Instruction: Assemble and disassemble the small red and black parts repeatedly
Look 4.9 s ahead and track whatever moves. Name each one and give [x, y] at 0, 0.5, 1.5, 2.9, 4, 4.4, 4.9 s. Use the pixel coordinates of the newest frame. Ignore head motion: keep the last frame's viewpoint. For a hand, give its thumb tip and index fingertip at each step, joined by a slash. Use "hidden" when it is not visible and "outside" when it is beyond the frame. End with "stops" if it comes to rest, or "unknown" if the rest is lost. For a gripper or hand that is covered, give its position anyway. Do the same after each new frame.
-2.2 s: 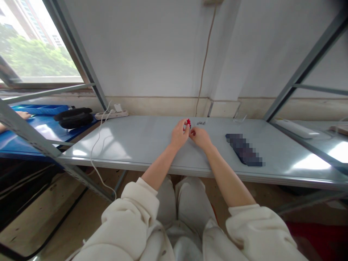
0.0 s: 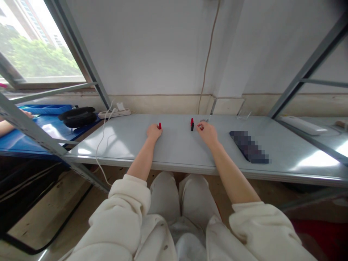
left hand: [161, 130]/[159, 130] [177, 122]/[170, 111] [187, 127]/[187, 125] [184, 129]/[184, 128] [180, 126]/[181, 125] [186, 128]/[186, 129] [187, 129]/[187, 130]
right hand: [198, 128]/[197, 127] [199, 134]/[201, 134] [199, 133]/[198, 133] [193, 136]/[193, 133] [196, 132]/[194, 133] stops

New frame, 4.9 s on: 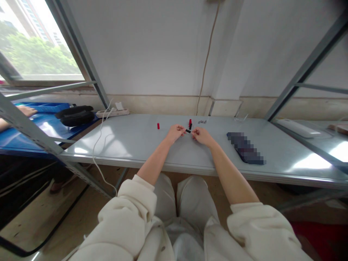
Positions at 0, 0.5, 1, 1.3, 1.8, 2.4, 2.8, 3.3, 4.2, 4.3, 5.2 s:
small black cylindrical part: [188, 131] [188, 131] [168, 124] [162, 126] [161, 126] [162, 126] [162, 126] [161, 127] [178, 138] [178, 138] [171, 136]
left hand: [185, 130]/[185, 130] [185, 130]/[185, 130] [168, 122]/[168, 121] [162, 124]/[162, 123] [161, 124]/[161, 123] [161, 124]/[161, 123] [162, 125]/[162, 123] [161, 126]/[163, 121] [160, 133]/[160, 127] [159, 134]/[159, 132] [154, 127]/[155, 126]
right hand: [192, 134]/[192, 135] [193, 133]/[191, 135] [191, 134]/[190, 135] [191, 134]/[190, 135] [191, 134]/[190, 135] [190, 134]/[190, 136] [191, 134]/[190, 136] [196, 136]/[199, 131] [187, 136]/[186, 136] [186, 136]/[186, 136] [174, 136]/[173, 138]

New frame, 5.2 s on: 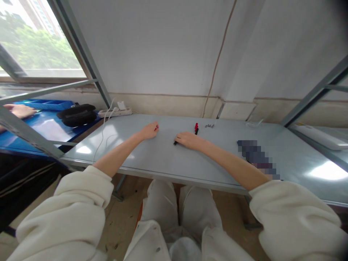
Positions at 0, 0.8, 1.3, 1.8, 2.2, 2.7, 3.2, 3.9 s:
small black cylindrical part: [176, 143] [163, 128] [163, 130] [165, 135] stops
left hand: [157, 130]/[158, 128] [160, 133]/[158, 133] [159, 135]/[157, 133] [170, 147]/[168, 146] [193, 156]/[192, 150] [188, 146]/[188, 146] [198, 136]/[197, 135] [194, 131]/[196, 130]
right hand: [179, 141]/[177, 142] [162, 133]/[163, 133] [163, 134]/[164, 134] [166, 131]/[165, 131] [173, 132]/[169, 129] [182, 128]/[181, 129] [199, 126]/[198, 133] [205, 136]/[202, 136]

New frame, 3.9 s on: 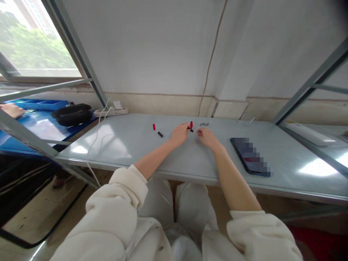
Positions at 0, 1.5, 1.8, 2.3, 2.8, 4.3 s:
small black cylindrical part: [191, 130] [185, 134] [185, 134] [179, 128] [168, 128] [165, 127]
left hand: [189, 130]/[191, 129] [182, 136]/[182, 134] [181, 133]/[181, 131] [159, 117]/[160, 121] [150, 121]/[153, 122] [187, 136]/[189, 131]
right hand: [200, 134]/[197, 134] [187, 137]/[182, 131] [186, 135]/[185, 133] [176, 131]/[177, 131] [167, 131]/[167, 131] [207, 133]/[210, 136]

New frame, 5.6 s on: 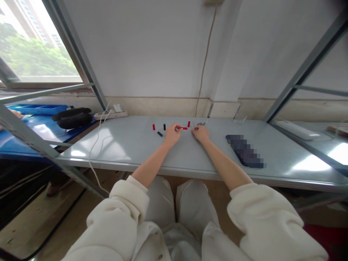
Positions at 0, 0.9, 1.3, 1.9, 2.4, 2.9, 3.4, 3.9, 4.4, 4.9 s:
small red cylindrical part: [185, 128] [183, 127] [183, 128] [185, 129] [186, 131] [186, 131] [182, 128] [170, 127] stops
left hand: [182, 128]/[181, 128] [180, 128]/[180, 127] [180, 128]/[180, 127] [181, 130]/[182, 128] [183, 131]/[184, 130] [183, 129]/[183, 128] [157, 117]/[160, 120] [155, 120]/[157, 121] [156, 121]/[158, 122] [184, 133]/[185, 135]
right hand: [193, 130]/[194, 129] [189, 133]/[190, 133] [191, 133]/[191, 133] [192, 133]/[191, 132] [188, 133]/[188, 132] [188, 133]/[187, 132] [182, 133]/[182, 133] [170, 132]/[171, 132] [171, 132]/[173, 130] [197, 130]/[198, 130]

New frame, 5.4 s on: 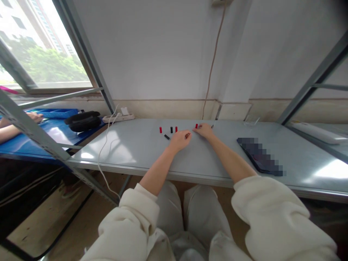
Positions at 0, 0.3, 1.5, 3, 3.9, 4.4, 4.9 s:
small red cylindrical part: [196, 127] [193, 126] [192, 130] [190, 130] hidden hidden [177, 134]
left hand: [191, 135]/[191, 137] [191, 134]/[192, 134] [189, 130]/[188, 129] [185, 130]/[186, 127] [185, 131]/[185, 133] [181, 131]/[182, 133] [166, 123]/[168, 126]
right hand: [193, 130]/[198, 129] [192, 128]/[193, 128] [195, 134]/[194, 134] [189, 134]/[190, 133] [189, 134]/[193, 130] [196, 136]/[196, 137] [190, 137]/[190, 135]

